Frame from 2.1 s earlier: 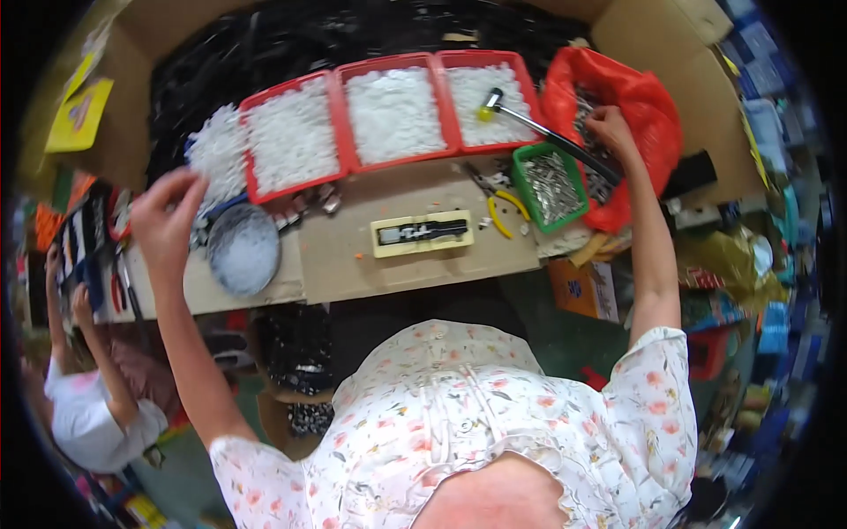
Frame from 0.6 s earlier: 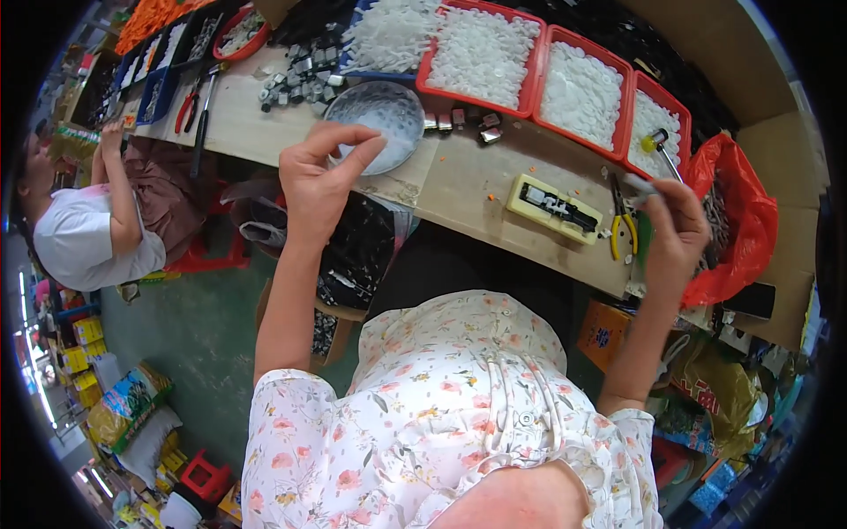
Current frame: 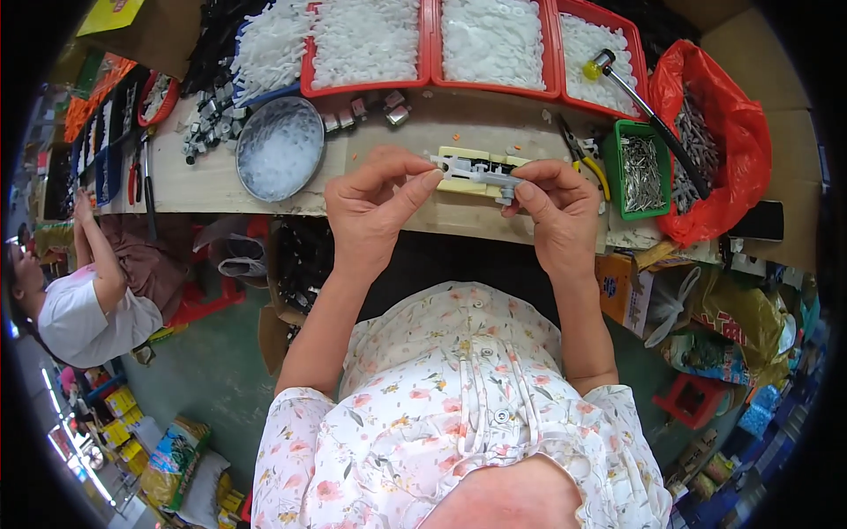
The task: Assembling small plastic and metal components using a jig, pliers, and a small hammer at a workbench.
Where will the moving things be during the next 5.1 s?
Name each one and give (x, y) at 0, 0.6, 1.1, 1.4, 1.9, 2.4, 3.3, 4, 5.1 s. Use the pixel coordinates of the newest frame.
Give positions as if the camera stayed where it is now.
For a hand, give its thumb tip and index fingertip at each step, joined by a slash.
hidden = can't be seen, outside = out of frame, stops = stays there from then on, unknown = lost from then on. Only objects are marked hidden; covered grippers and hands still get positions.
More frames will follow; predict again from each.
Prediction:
white plastic lever: (447, 163) (454, 174) (501, 176) (512, 180) (509, 174) (518, 177) (511, 177) (483, 175) hidden
gray plastic lever: (500, 183) (487, 186) (524, 184) (536, 186) (534, 182) (533, 183) (528, 183) (528, 183) hidden
black plastic housing cover: hidden hidden hidden hidden hidden hidden hidden outside (503, 171)
left hand: (432, 180)/(429, 167) (442, 183)/(438, 166) (481, 174)/(482, 160) (496, 187)/(498, 169) (488, 184)/(490, 162) (501, 183)/(504, 172) (496, 183)/(505, 154) (459, 187)/(466, 166) (455, 137)/(453, 123)
right hand: (519, 187)/(516, 171) (508, 187)/(504, 174) (526, 204)/(534, 173) (541, 208)/(547, 180) (539, 201)/(545, 174) (533, 201)/(542, 176) outside outside (533, 191)/(537, 159)

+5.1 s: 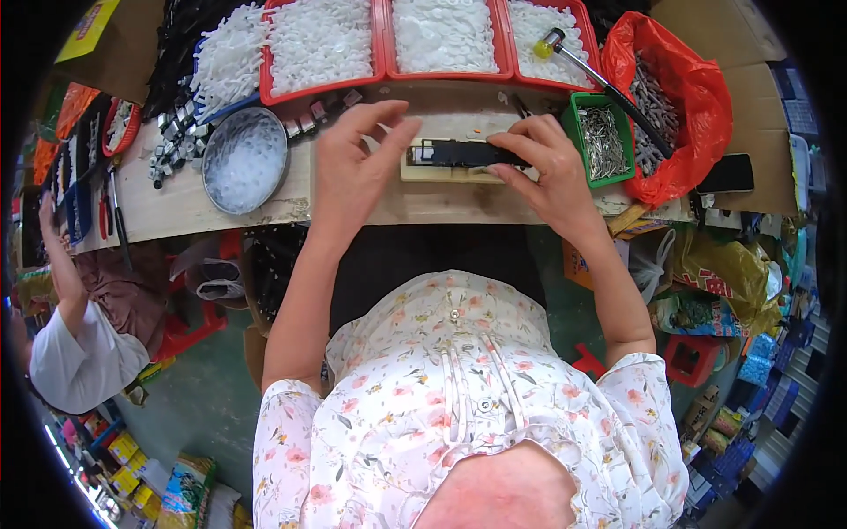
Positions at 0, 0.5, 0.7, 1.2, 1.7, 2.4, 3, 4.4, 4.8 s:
small hammer with yellow tip and black handle: (607, 86) (607, 86) (607, 86) (603, 79) (568, 179) (560, 180) (510, 163) (571, 194) (602, 78)
black plastic housing half with gears: (457, 156) (457, 156) (457, 156) (457, 156) (457, 156) (457, 156) (457, 156) (457, 156) (479, 149)
left hand: (416, 124)/(412, 112) (404, 143)/(392, 125) (443, 163)/(444, 139) (448, 179)/(463, 153) (450, 175)/(464, 148) (465, 202)/(472, 171) (474, 201)/(474, 173) (457, 183)/(460, 159) (465, 160)/(476, 136)
right hand: (498, 169)/(498, 137) (479, 167)/(480, 139) (481, 170)/(480, 142) (594, 74)/(597, 62) (557, 182)/(554, 164) (552, 173)/(546, 143) (507, 169)/(490, 136) (570, 181)/(574, 153) (587, 69)/(589, 52)

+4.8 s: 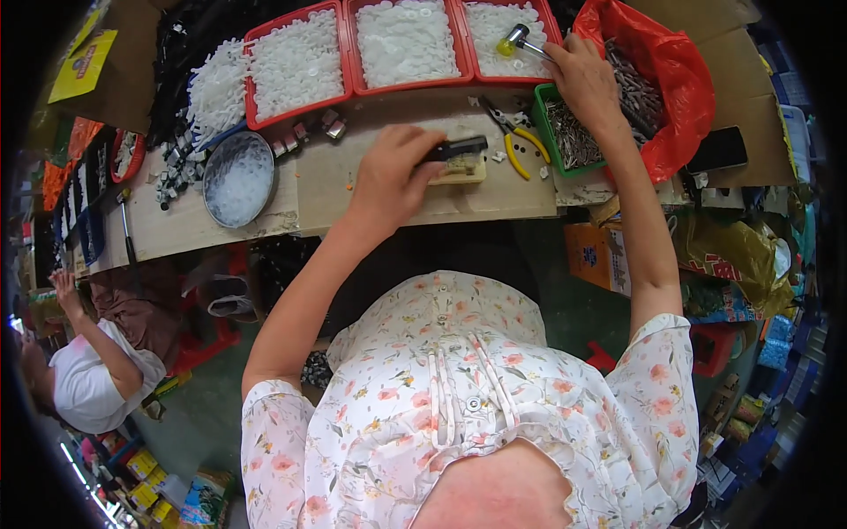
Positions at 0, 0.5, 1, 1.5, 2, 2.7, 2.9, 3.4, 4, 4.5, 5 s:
yellow-handled pliers: (510, 132) (505, 132) (522, 138) (476, 172) (476, 203) (478, 129) (476, 122) (473, 120) (451, 102) stops
black plastic housing half with gears: (443, 152) (381, 131) (396, 146) (410, 174) (404, 246) hidden hidden hidden hidden hidden hidden
black plastic housing cover: (443, 149) (377, 129) (395, 144) (407, 172) (400, 245) hidden hidden hidden hidden hidden hidden
black plastic housing half: hidden hidden hidden hidden hidden hidden hidden hidden (411, 152) (422, 164) (425, 164)
left hand: (433, 164)/(439, 140) (423, 123)/(407, 135) (426, 137)/(412, 157) (431, 177)/(428, 171) (401, 199)/(424, 251) (313, 212)/(314, 194) (259, 47)/(260, 36) (218, 16)/outside (381, 179)/(407, 147) (346, 146)/(342, 126) (323, 137)/(327, 123)
right hand: (551, 59)/(552, 43) (514, 162)/(517, 142) (535, 165)/(533, 147) (506, 193)/(492, 178) (501, 211)/(497, 205) (508, 152)/(496, 130) (510, 156)/(493, 123) (513, 156)/(495, 125) (441, 166)/(430, 144) (465, 180)/(446, 164) (467, 175)/(454, 165)

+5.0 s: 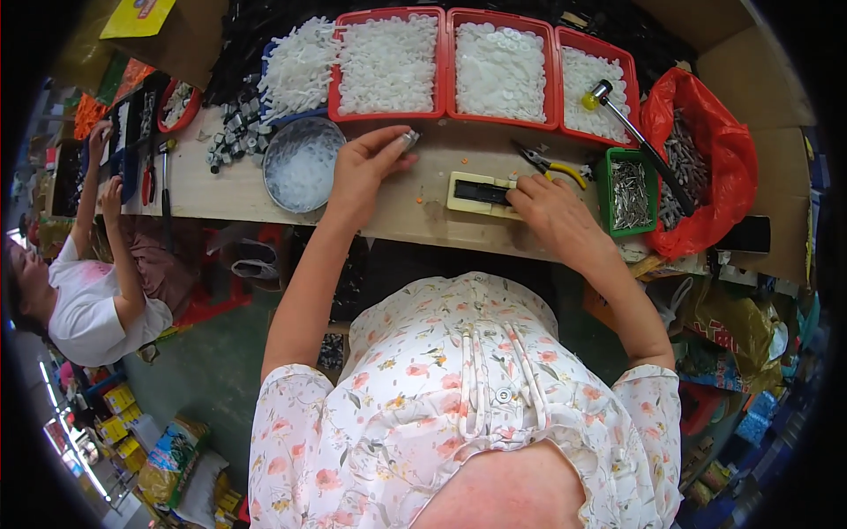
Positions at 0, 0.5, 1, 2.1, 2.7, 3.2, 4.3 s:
small silver motor: (410, 139) (462, 164) (468, 190) stops
small white plastic gear: hidden hidden hidden hidden hidden (411, 51) (500, 141)
thin metal axle pin: hidden hidden hidden hidden hidden (549, 147) (507, 141)
left hand: (402, 143)/(407, 129) (447, 165)/(453, 141) (460, 201)/(477, 166) (428, 114)/(429, 100) (423, 72)/(418, 64) (407, 55)/(403, 50) (486, 141)/(490, 132)
right hand: (530, 215)/(520, 203) (497, 182)/(490, 152) (482, 202)/(478, 181) (627, 189)/(631, 178) (629, 191)/(633, 187) (562, 149)/(561, 143) (514, 142)/(513, 133)

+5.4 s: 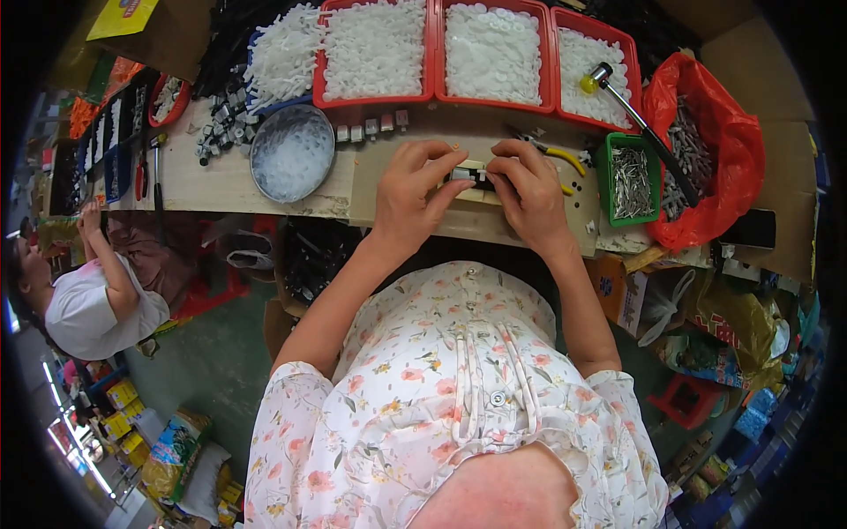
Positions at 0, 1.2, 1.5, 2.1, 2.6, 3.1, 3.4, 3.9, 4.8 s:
flat white plastic gear: hidden hidden hidden hidden (504, 59) (505, 109) (499, 116) (508, 131) (488, 179)
thin metal axle pin: hidden hidden hidden hidden (615, 158) (503, 120) (500, 127) (509, 133) (491, 179)
left hand: (462, 184)/(464, 153) (463, 208)/(477, 185) (465, 208)/(476, 186) (492, 66)/(491, 66) (499, 70)/(496, 59) (495, 112)/(498, 103) (483, 122)/(488, 109) (490, 139)/(501, 128) (478, 192)/(481, 164)
right hand: (496, 175)/(498, 166) (496, 182)/(491, 167) (519, 177)/(518, 162) (630, 177)/(631, 173) (618, 165)/(621, 160) (501, 127)/(503, 127) (496, 136)/(499, 138) (506, 140)/(505, 146) (503, 184)/(506, 177)

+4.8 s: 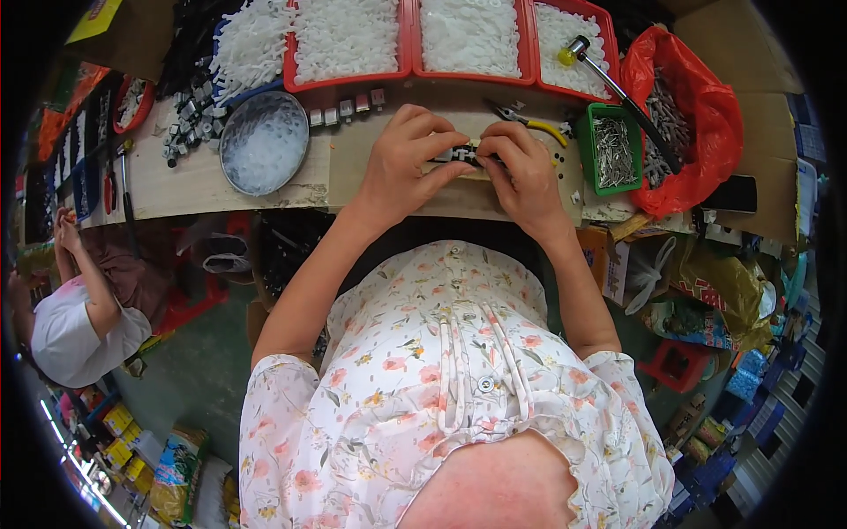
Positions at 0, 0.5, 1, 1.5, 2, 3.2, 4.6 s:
left hand: (461, 168)/(463, 139) (458, 191)/(464, 167) (455, 183)/(467, 166) (449, 182)/(465, 163) (447, 180)/(468, 161) (537, 51)/(542, 46) (547, 60)/(547, 53)
right hand: (486, 158)/(489, 151) (481, 158)/(483, 151) (485, 165)/(481, 151) (484, 163)/(482, 150) (490, 172)/(475, 147) (608, 155)/(611, 147) (595, 121)/(598, 113)

